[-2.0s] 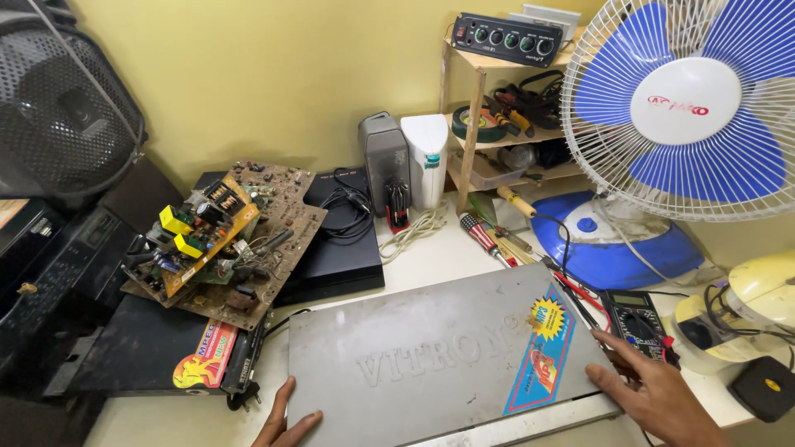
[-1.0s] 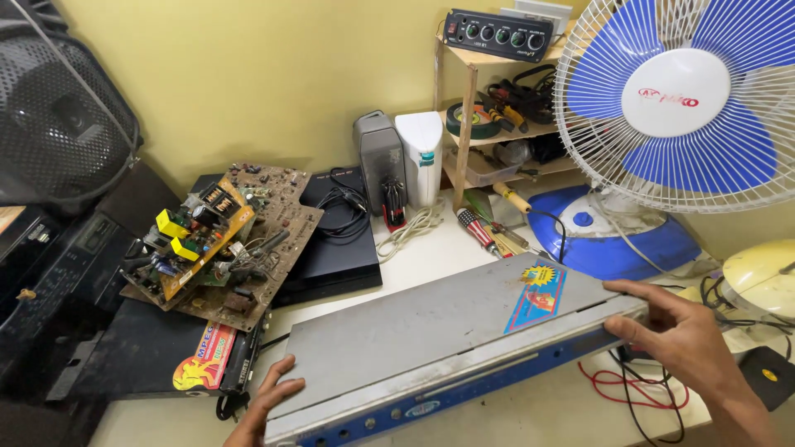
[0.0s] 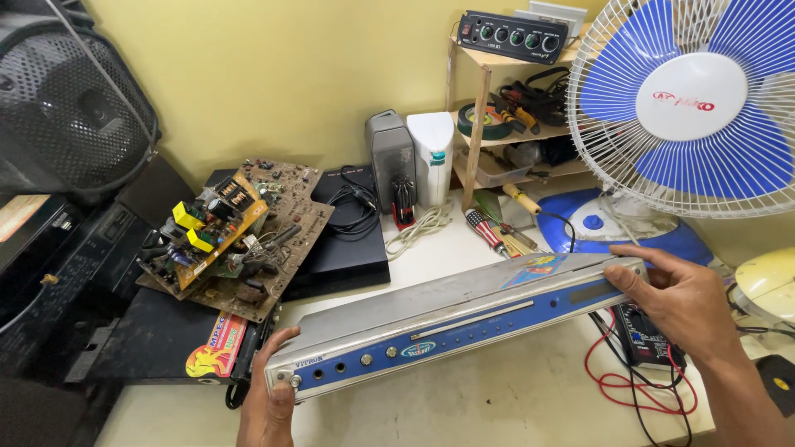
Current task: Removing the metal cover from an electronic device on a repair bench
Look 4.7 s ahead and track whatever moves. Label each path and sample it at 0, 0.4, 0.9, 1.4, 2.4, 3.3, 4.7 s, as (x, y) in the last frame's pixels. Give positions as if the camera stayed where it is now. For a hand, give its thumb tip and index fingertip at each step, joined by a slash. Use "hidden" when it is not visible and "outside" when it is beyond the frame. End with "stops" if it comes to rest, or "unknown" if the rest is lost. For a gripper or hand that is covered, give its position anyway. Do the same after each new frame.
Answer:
left hand: (276, 381)/(296, 333) (270, 369)/(296, 327) (278, 360)/(295, 328) (279, 372)/(295, 336) (279, 382)/(297, 341) (271, 387)/(297, 344) (270, 391)/(297, 346)
right hand: (611, 269)/(611, 252) (617, 251)/(618, 239) (644, 248)/(630, 261) (642, 275)/(634, 256) (652, 278)/(638, 281) (655, 283)/(643, 308) (656, 283)/(646, 309)

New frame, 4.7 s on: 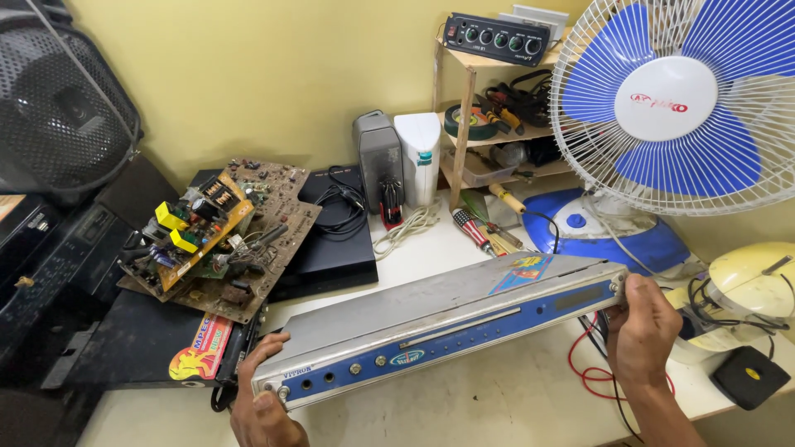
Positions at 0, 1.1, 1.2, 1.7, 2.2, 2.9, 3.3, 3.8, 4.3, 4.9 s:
silver Vitron DVD player with metal cover: (441, 328) (445, 328) (445, 329) (446, 329) (445, 325) (443, 323) (443, 327) (443, 320) (443, 321) (454, 344)
left hand: (252, 394)/(280, 348) (239, 415)/(287, 350) (240, 414)/(287, 351) (270, 393)/(290, 353) (267, 388)/(288, 349) (270, 386)/(283, 340) (273, 401)/(286, 348) (266, 390)/(282, 337) (236, 397)/(262, 318) (261, 424)/(291, 368)
right hand: (634, 280)/(625, 306) (640, 278)/(629, 299) (640, 278)/(630, 299) (640, 277)/(628, 296) (645, 277)/(622, 277) (634, 278)/(618, 281) (635, 279)/(617, 275) (632, 269)/(615, 273) (634, 267)/(618, 277) (650, 312)/(634, 303)

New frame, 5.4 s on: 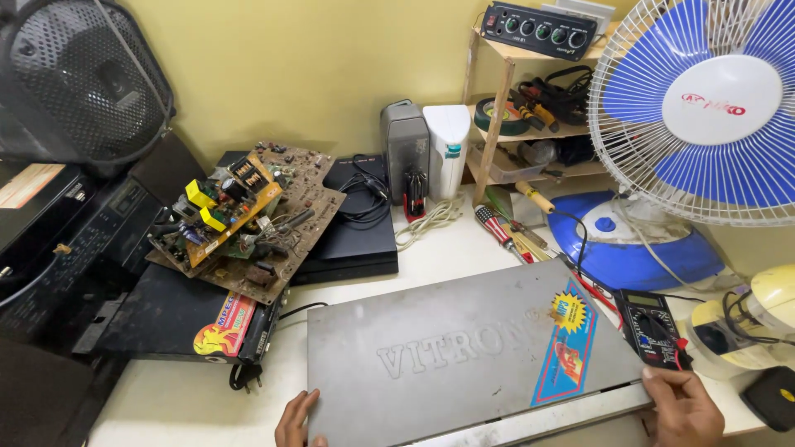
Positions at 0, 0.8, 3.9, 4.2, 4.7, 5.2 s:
silver Vitron DVD player with metal cover: (470, 358) (458, 362) (436, 371) (440, 367) (444, 366) (455, 375)
left hand: (321, 432)/(316, 391) (310, 432)/(293, 376) (270, 422)/(269, 400) (276, 420)/(266, 401) (296, 411)/(272, 383) (302, 403)/(282, 375)
right hand: (650, 370)/(652, 372) (636, 381)/(641, 390) (571, 360)/(573, 347) (567, 349)/(568, 332) (565, 347)/(556, 344) (572, 338)/(576, 355)

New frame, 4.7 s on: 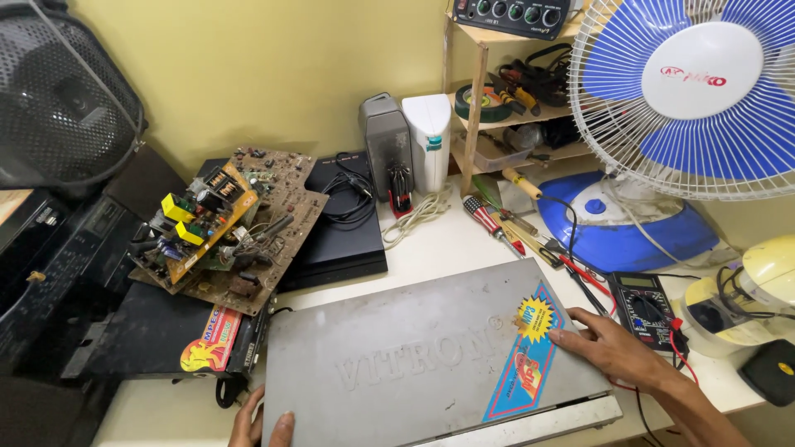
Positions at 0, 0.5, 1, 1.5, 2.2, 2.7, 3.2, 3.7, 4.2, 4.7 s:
silver Vitron DVD player with metal cover: (434, 361) (445, 369) (445, 371) (444, 368) (444, 369) (442, 368) (447, 367) (467, 350) (462, 342) (457, 331)
left hand: (289, 417)/(265, 391) (295, 408)/(275, 382) (285, 391)/(277, 375) (283, 388)/(275, 373) (286, 386)/(276, 372) (340, 378)/(312, 347) (410, 312)/(393, 293) (402, 286)/(383, 308) (384, 279)/(370, 308) (368, 277)/(352, 309)
right hand: (552, 333)/(545, 330) (560, 323)/(566, 339) (556, 311)/(565, 334) (554, 311)/(557, 337) (548, 306)/(560, 323) (599, 413)/(594, 333) (611, 442)/(603, 343) (643, 433)/(640, 366) (647, 428)/(651, 389) (639, 437)/(647, 396)

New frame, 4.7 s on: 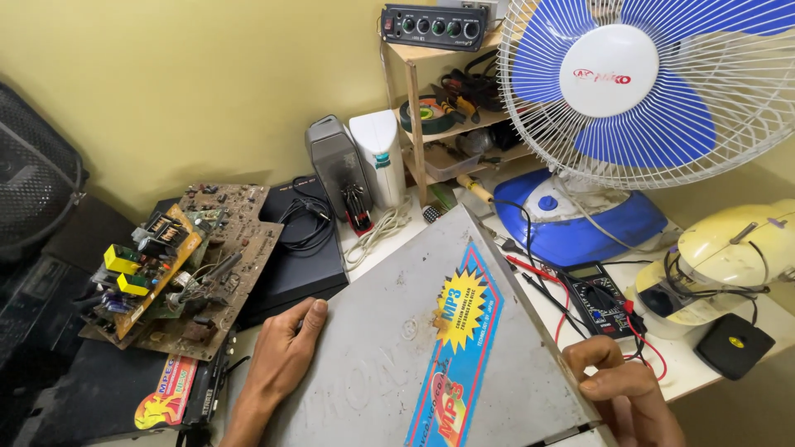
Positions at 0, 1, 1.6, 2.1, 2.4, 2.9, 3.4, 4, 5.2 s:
silver Vitron DVD player with metal cover: (407, 350) (416, 369) (399, 380) (388, 379) stops
left hand: (322, 304)/(310, 338) (359, 310)/(356, 325) (368, 325)/(350, 332) (356, 328)/(336, 335) (359, 328)/(340, 335) (360, 326)/(342, 336) (359, 327)/(340, 338) (357, 326)/(339, 338) outside
right hand: (579, 440)/(584, 397) (621, 441)/(587, 370) (566, 437)/(558, 369) (547, 422)/(537, 361) (552, 428)/(540, 364) (555, 415)/(541, 361) (462, 241)/(461, 228) (445, 184)/(441, 166) (480, 311)/(479, 324)

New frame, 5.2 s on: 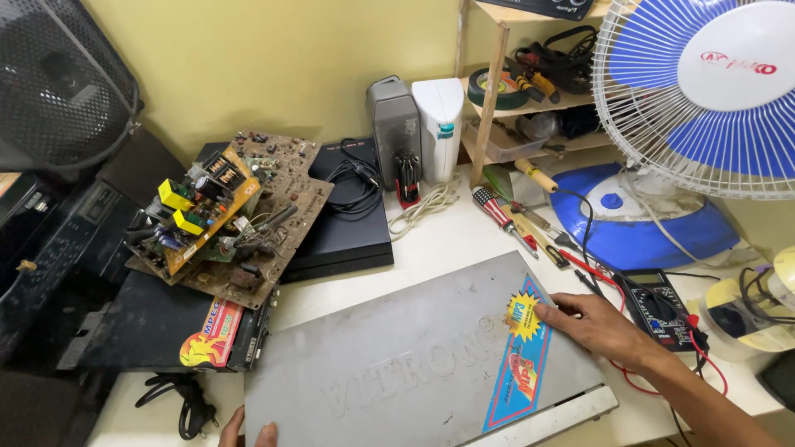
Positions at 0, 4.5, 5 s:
silver Vitron DVD player with metal cover: (425, 363) (456, 350) (452, 353)
right hand: (537, 304)/(528, 318) (551, 261)/(541, 271) (488, 260)/(493, 230)

